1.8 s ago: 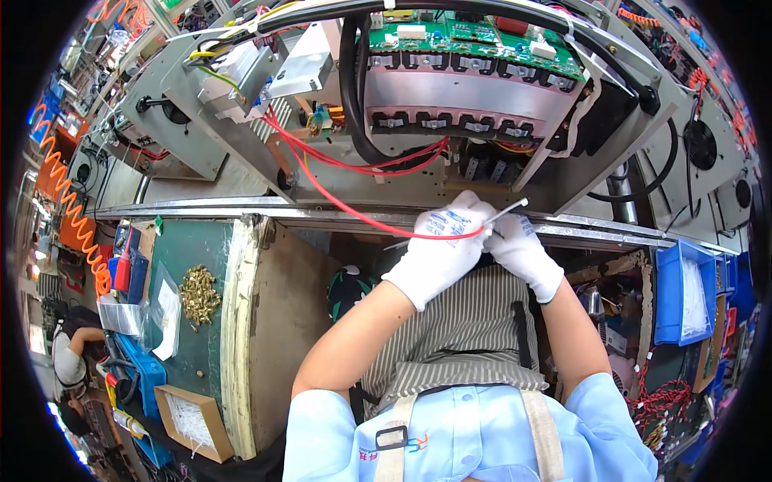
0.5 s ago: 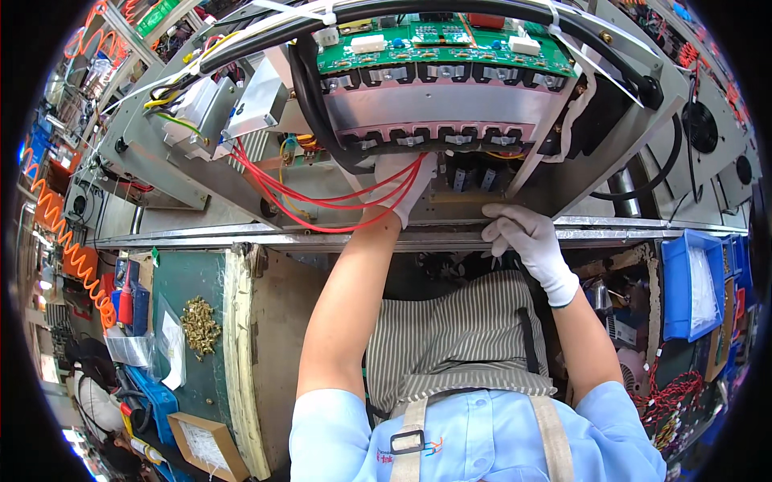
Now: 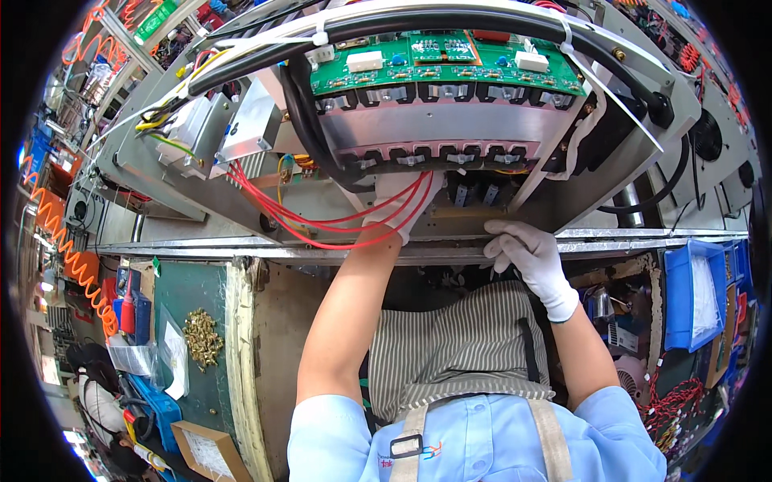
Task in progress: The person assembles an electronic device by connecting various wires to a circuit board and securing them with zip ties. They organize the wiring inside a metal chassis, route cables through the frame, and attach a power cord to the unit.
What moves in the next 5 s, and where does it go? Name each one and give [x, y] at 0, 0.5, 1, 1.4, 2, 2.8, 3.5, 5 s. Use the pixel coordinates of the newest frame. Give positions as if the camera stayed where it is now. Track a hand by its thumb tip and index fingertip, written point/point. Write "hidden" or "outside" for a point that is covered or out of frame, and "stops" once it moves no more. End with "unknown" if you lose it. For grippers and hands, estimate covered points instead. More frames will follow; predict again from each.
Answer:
red wire: [332, 246] [331, 230] [329, 230] [336, 224] [343, 237] stops
white zip tie: [493, 272] [492, 269] [491, 271] [479, 286] [458, 310] [457, 295] [464, 86] hidden
left hand: [443, 148]/[438, 121] [450, 133]/[438, 101] [449, 142]/[439, 110] [423, 169]/[419, 155] [453, 323]/[456, 306] [453, 310]/[456, 289] [224, 140]/[253, 126] [278, 61]/[267, 59]
right hand: [504, 238]/[490, 228] [502, 236]/[488, 225] [498, 242]/[484, 231] [504, 252]/[491, 239] [464, 308]/[453, 292] [466, 286]/[452, 275] [535, 141]/[538, 123] [631, 27]/[635, 25]

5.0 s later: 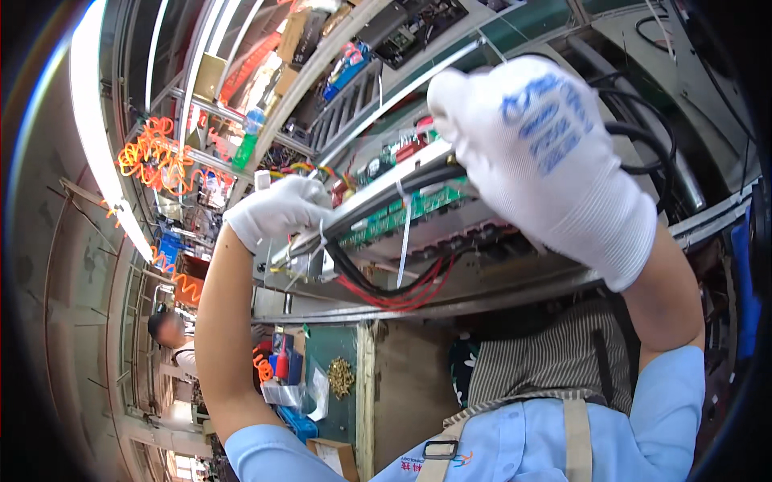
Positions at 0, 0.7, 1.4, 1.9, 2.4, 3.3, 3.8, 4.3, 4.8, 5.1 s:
white zip tie: hidden hidden [392, 145] [382, 150] [385, 145] [406, 147] [412, 91] [407, 214] [385, 227] hidden
left hand: [332, 221]/[328, 217] [334, 222]/[328, 215] [330, 225]/[316, 235] [335, 231]/[323, 239] [344, 218]/[317, 234] [359, 219]/[334, 222] [298, 215]/[310, 213] [342, 234]/[359, 223] [340, 239]/[353, 234] [350, 231]/[358, 224]
right hand: [451, 121]/[455, 111] [459, 145]/[456, 134] [458, 146]/[455, 139] [466, 173]/[445, 148] [464, 151]/[446, 136] [500, 129]/[484, 122] [546, 112]/[530, 113] [452, 215]/[453, 214] [398, 226]/[403, 227] [417, 215]/[416, 213]

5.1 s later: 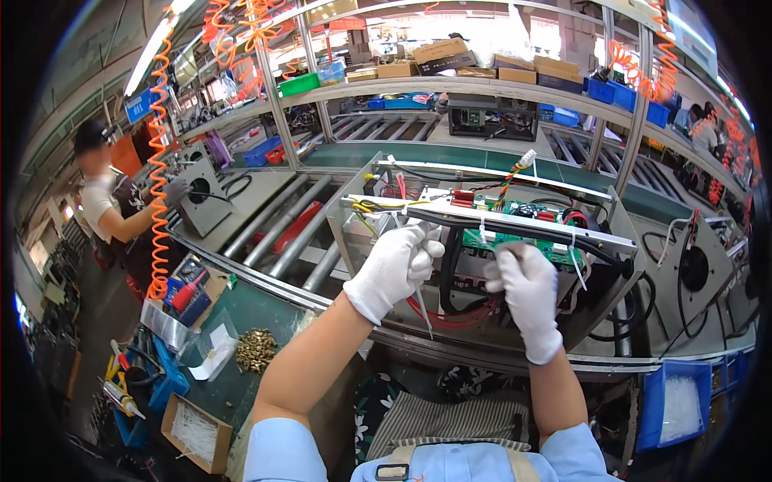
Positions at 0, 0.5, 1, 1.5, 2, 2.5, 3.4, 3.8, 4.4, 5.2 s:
red wire: [444, 325] [444, 325] [444, 325] [444, 325] [444, 325] [444, 325] [444, 325] [444, 325] [419, 309] [425, 292]
white zip tie: hidden hidden hidden [442, 259] [436, 257] [436, 255] [447, 342] [449, 348] [397, 280] [416, 287]
left hand: [423, 229]/[435, 229] [414, 222]/[429, 228] [407, 227]/[414, 230] [435, 258]/[442, 250] [436, 259]/[435, 251] [438, 262]/[434, 253] [447, 335]/[446, 323] [433, 352]/[435, 344] [397, 291]/[402, 296] [411, 293]/[419, 287]
right hand: [504, 255]/[498, 253] [506, 256]/[501, 256] [464, 254]/[469, 255] [460, 263]/[458, 249] [453, 263]/[452, 249] [445, 268]/[441, 254] [452, 343]/[453, 325] [463, 344]/[458, 336] [437, 320]/[446, 289] [442, 288]/[436, 290]

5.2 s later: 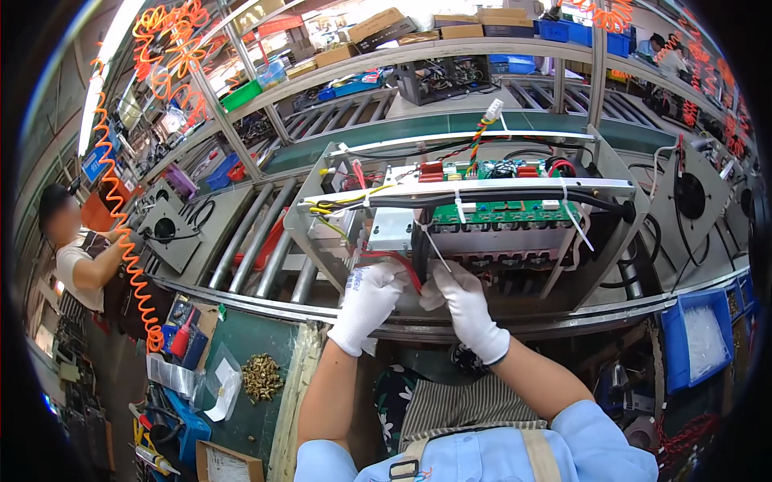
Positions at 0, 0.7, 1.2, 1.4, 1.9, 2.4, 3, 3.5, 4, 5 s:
red wire: [414, 280] [424, 301] [426, 300] [428, 300] [422, 288] [422, 280] [421, 277] [420, 291] [420, 291] [413, 290]
white zip tie: [404, 275] [422, 284] [431, 277] [428, 278] [407, 298] [427, 289] [396, 278] [378, 294] stops
white zip tie: hidden hidden hidden hidden hidden hidden hidden hidden [423, 320] [414, 295]
left hand: [399, 284]/[406, 275] [407, 276]/[407, 272] [416, 284]/[412, 287] [418, 285]/[414, 288] [414, 276]/[401, 267] [412, 291]/[415, 273] [395, 294]/[396, 282] [437, 351]/[429, 301] [417, 332]/[422, 319] [407, 293]/[410, 280]
right hand: [430, 272]/[424, 274] [443, 270]/[436, 264] [446, 278]/[439, 270] [444, 278]/[437, 270] [414, 319]/[411, 313] [427, 292]/[424, 282] [433, 287]/[437, 269] [437, 357]/[434, 345] [446, 323]/[450, 298] [436, 286]/[431, 279]

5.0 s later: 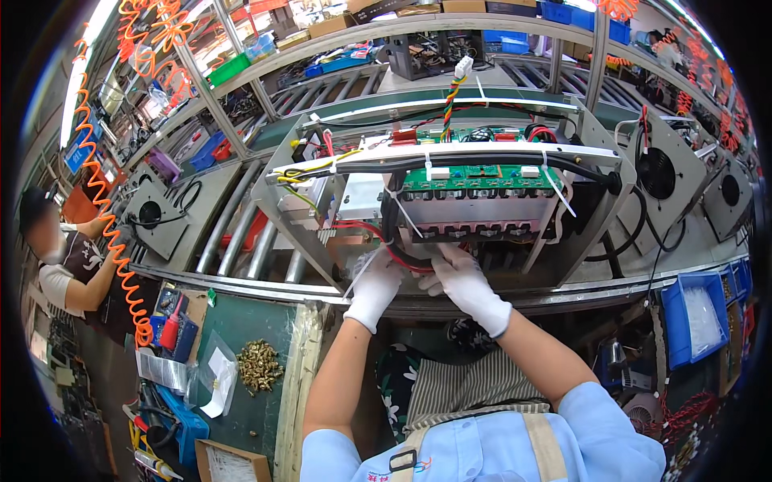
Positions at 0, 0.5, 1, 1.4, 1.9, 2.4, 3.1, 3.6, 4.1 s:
red wire: [404, 264] [396, 261] [398, 259] [391, 250] [390, 248] [387, 248] [391, 252] [392, 247] [410, 259]
white zip tie: [404, 270] [414, 274] [416, 271] [412, 267] [417, 269] [414, 269] [416, 271] [428, 264] hidden
left hand: [396, 268]/[399, 256] [408, 281]/[404, 272] [401, 277]/[397, 269] [404, 271]/[404, 267] [398, 278]/[405, 266] [400, 275]/[405, 268] [405, 272]/[397, 264] [414, 276]/[419, 259] [399, 272]/[397, 263]
right hand: [426, 259]/[420, 253] [421, 250]/[414, 252] [431, 255]/[426, 254] [420, 271]/[420, 258] [422, 272]/[423, 261] [419, 272]/[421, 262] [425, 281]/[422, 274] [427, 271]/[423, 246] [442, 272]/[443, 245]

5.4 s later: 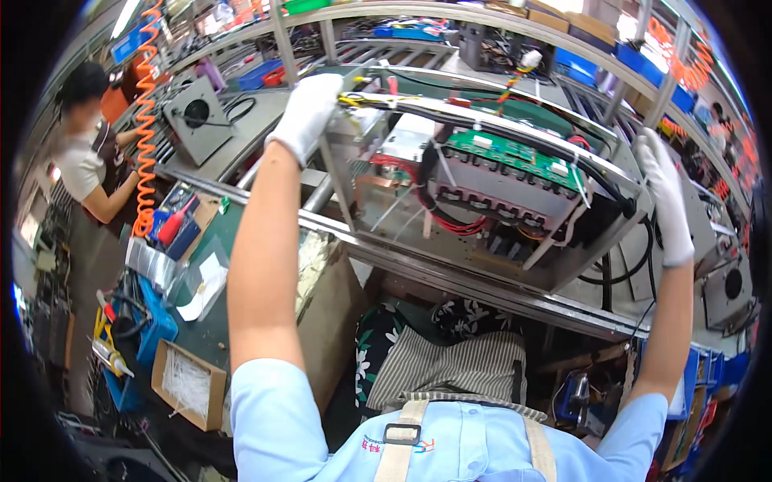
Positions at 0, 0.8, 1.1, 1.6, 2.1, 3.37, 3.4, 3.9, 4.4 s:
open metal chassis with green circuit board: [473, 175] [454, 260] [460, 269] [464, 177] [416, 146] [286, 114] stops
black power cord: [627, 259] [627, 259] [627, 259] [627, 259] [627, 259] [540, 219] [539, 213] [275, 59] [334, 123]
flat gray conveyor pallet: hidden [504, 150] [504, 150] [507, 274] [540, 176] [365, 139] stops
left hand: [337, 84]/[338, 90] [239, 261]/[243, 246] [228, 259]/[234, 242] [304, 88]/[312, 84] [356, 89]/[344, 51] [553, 210]/[542, 208] [549, 204]/[537, 203] [244, 19]/[220, 23] [271, 53]/[258, 47]
right hand: [642, 154]/[641, 139] [615, 373]/[666, 318] [619, 362]/[667, 306] [628, 178]/[636, 156] [535, 174]/[588, 140] [673, 258]/[679, 269] [672, 255]/[677, 266] [667, 262]/[674, 267] [649, 248]/[658, 259]

